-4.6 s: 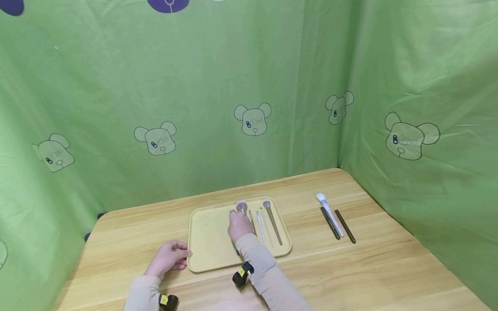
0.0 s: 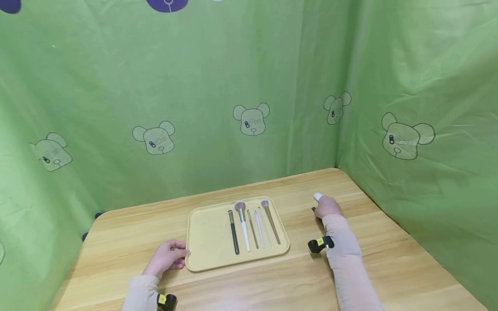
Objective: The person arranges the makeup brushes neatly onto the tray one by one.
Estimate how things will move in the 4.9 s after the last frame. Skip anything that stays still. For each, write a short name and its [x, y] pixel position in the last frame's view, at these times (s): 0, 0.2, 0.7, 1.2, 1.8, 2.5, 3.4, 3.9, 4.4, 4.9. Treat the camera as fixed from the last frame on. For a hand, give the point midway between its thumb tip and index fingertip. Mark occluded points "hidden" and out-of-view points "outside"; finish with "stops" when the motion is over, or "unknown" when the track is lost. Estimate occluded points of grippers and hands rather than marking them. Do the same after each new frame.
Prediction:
slim black makeup pencil: [321, 222] [320, 222] [318, 221] [317, 214] [309, 205] [277, 205] [238, 214] [226, 222] [223, 228] [222, 233]
right hand: [329, 207] [328, 206] [326, 206] [323, 206] [316, 197] [285, 195] [247, 204] [236, 211] [234, 217] [233, 220]

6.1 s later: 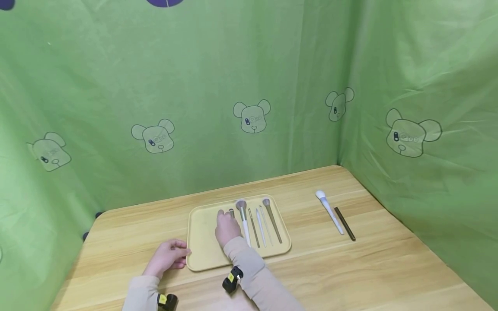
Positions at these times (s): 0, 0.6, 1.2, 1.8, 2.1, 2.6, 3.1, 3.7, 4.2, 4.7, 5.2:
right hand: [234, 220] [233, 220] [233, 223] [232, 224] [233, 224] [233, 224] [234, 224] [234, 220] [240, 213] [258, 205] [279, 201]

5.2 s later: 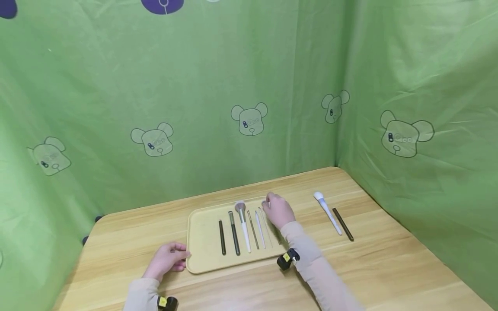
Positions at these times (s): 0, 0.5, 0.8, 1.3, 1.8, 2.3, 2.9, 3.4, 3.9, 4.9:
pale blue makeup brush with white bristles: [328, 213] [328, 213] [328, 213] [328, 213] [328, 213] [327, 212] [326, 213] [324, 209] [321, 205] [302, 201]
right hand: [277, 202] [299, 200] [312, 198] [329, 200] [338, 204] [338, 207] [337, 209] [334, 207] [329, 202] [312, 200]

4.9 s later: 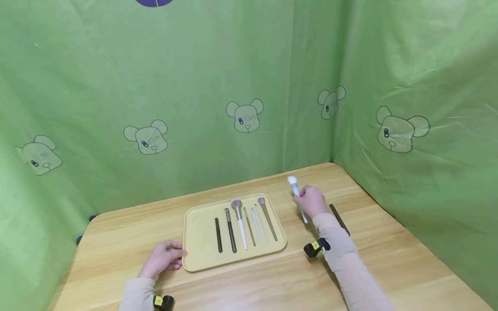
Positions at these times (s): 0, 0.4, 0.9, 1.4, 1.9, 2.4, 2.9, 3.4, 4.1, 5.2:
pale blue makeup brush with white bristles: [298, 199] [288, 200] [266, 201] [242, 207] [221, 213] [214, 222] [211, 226] [209, 228] stops
right hand: [308, 196] [298, 197] [276, 199] [251, 204] [233, 212] [225, 220] [221, 221] stops

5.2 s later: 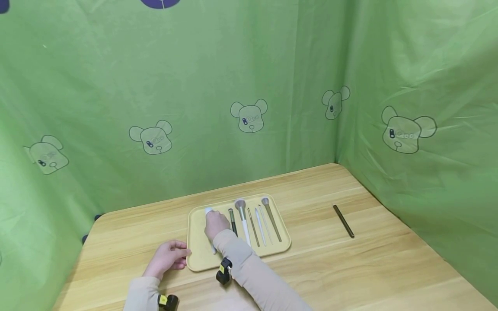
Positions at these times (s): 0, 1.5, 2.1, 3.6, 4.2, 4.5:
right hand: [222, 223] [244, 210] [262, 211] [329, 190] [348, 205] [352, 216]

